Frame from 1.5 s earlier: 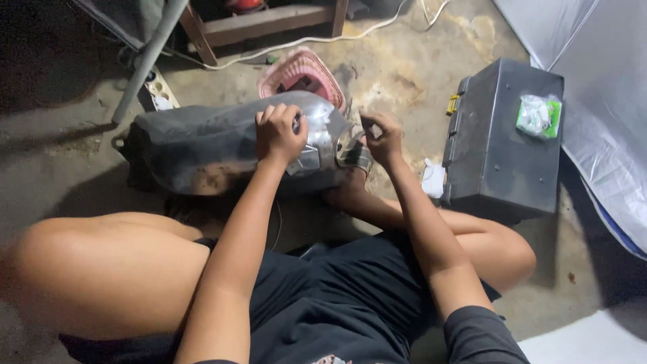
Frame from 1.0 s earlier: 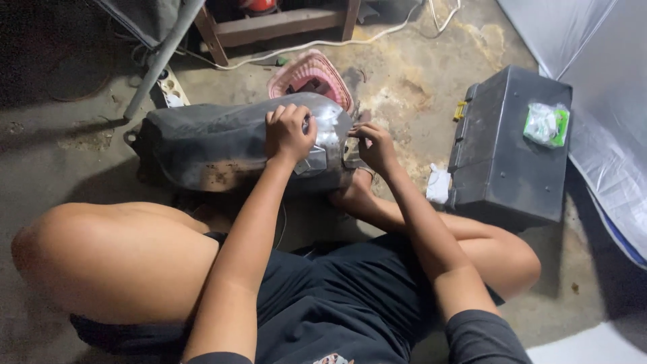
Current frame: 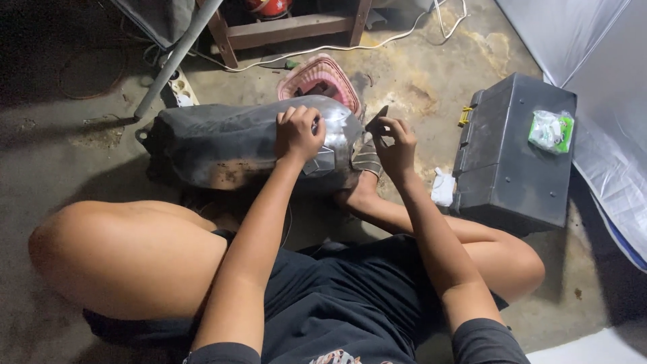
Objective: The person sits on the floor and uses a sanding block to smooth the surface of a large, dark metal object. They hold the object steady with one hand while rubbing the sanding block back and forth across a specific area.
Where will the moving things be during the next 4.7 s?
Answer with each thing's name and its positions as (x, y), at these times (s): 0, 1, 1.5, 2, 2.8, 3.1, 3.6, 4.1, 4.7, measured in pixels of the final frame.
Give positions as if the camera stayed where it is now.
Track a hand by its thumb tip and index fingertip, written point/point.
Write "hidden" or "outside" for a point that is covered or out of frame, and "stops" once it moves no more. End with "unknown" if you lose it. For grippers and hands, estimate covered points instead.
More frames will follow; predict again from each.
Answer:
folded brown sandpaper: (377, 121) (368, 132) (361, 131) (363, 132) (359, 135) (359, 135) (356, 136) (366, 132) (362, 133)
right hand: (376, 130)/(377, 119) (351, 174)/(358, 137) (352, 169)/(357, 138) (345, 167)/(355, 136) (335, 159)/(348, 148) (334, 156)/(348, 150) (329, 162)/(343, 155) (342, 148)/(356, 148) (338, 152)/(352, 146)

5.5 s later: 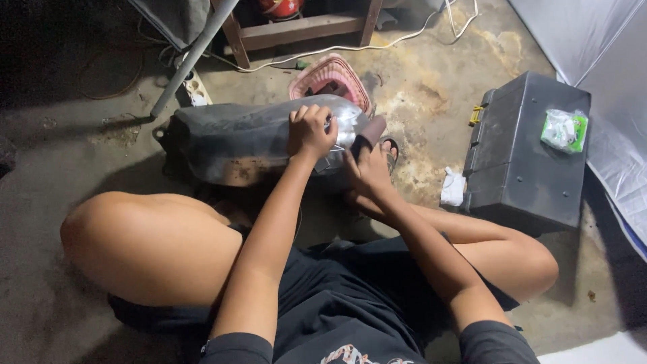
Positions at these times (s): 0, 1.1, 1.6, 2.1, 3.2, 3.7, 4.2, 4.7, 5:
folded brown sandpaper: (371, 132) (367, 139) (364, 149) (362, 142) (374, 125) (366, 129) (357, 145) (364, 135) (363, 140)
right hand: (345, 154)/(361, 141) (343, 165)/(359, 153) (338, 176)/(354, 153) (331, 171)/(354, 150) (360, 135)/(364, 131) (349, 152)/(356, 137) (335, 171)/(350, 150) stops

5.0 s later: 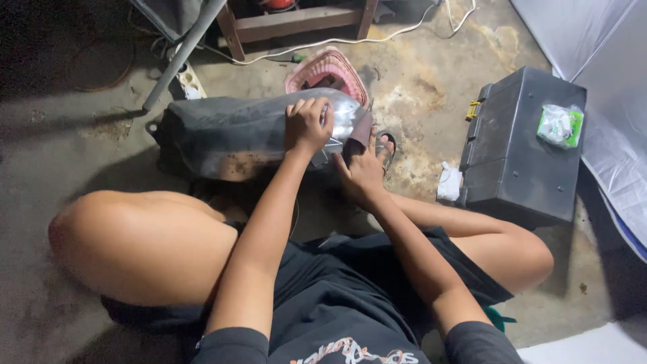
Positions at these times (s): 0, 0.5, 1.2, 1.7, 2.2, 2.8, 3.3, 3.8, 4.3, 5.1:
folded brown sandpaper: (359, 131) (357, 128) (353, 133) (362, 124) (360, 127) (356, 135) (363, 122) (355, 132) (361, 120) (374, 119)
left hand: (330, 106)/(328, 102) (403, 185)/(416, 152) outside/(571, 349) (348, 90)/(351, 69) (334, 112)/(327, 89) (336, 113)/(325, 88) (336, 114)/(322, 90) (335, 114)/(320, 89) (334, 115)/(318, 87) (331, 111)/(316, 87)
right hand: (330, 160)/(349, 138) (330, 158)/(355, 125) (325, 159)/(347, 131) (326, 158)/(351, 134) (333, 153)/(351, 131) (325, 164)/(346, 141) (334, 149)/(351, 133) (330, 159)/(347, 141) (334, 149)/(350, 133) (368, 128)/(369, 140)

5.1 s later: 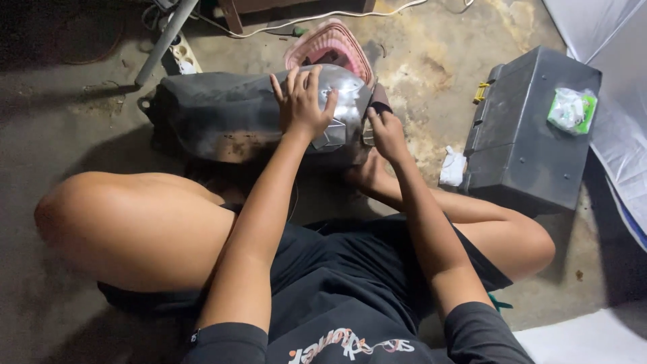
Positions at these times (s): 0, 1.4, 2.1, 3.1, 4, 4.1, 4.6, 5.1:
folded brown sandpaper: (378, 100) (361, 119) (363, 110) (365, 101) (367, 96) (364, 101) stops
right hand: (372, 110)/(372, 122) (342, 145)/(349, 128) (349, 134)/(356, 120) (356, 133)/(359, 131) (355, 128)/(361, 126) (351, 134)/(357, 129) stops

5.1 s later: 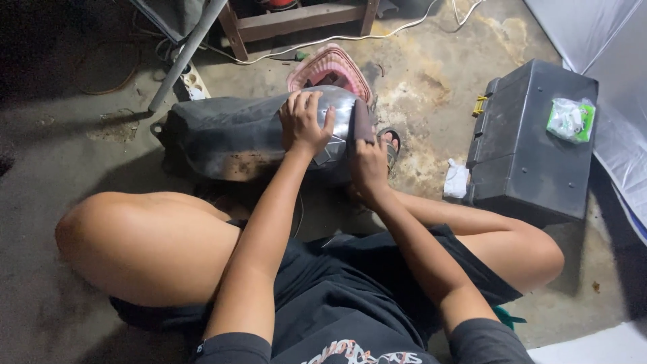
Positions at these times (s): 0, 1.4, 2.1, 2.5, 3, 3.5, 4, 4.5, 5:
right hand: (355, 154)/(357, 151) (354, 153)/(358, 150) (352, 150)/(357, 149) (351, 162)/(356, 152) (356, 146)/(360, 140) (345, 163)/(352, 151) (349, 147)/(351, 143) (348, 155)/(351, 151) (352, 145)/(354, 143)

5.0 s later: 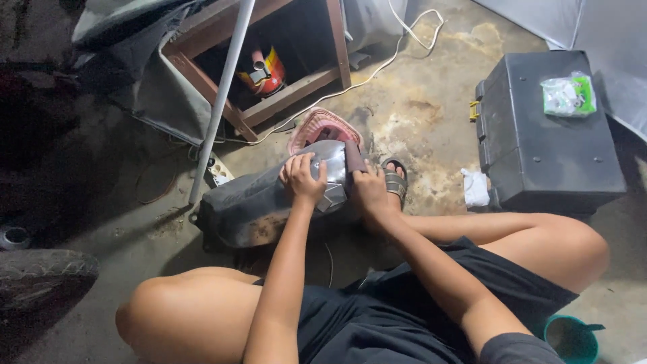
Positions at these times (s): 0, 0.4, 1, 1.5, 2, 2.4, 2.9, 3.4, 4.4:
folded brown sandpaper: (354, 159) (353, 167) (352, 160) (350, 164) (355, 154) (370, 136) (388, 145) (366, 156) (355, 159)
right hand: (354, 183)/(355, 181) (353, 191)/(354, 189) (351, 185)/(353, 183) (355, 188)/(355, 184) (356, 184)/(358, 180) (382, 150)/(380, 151) (399, 152)/(394, 151) (369, 177)/(369, 175) (345, 184)/(362, 187)

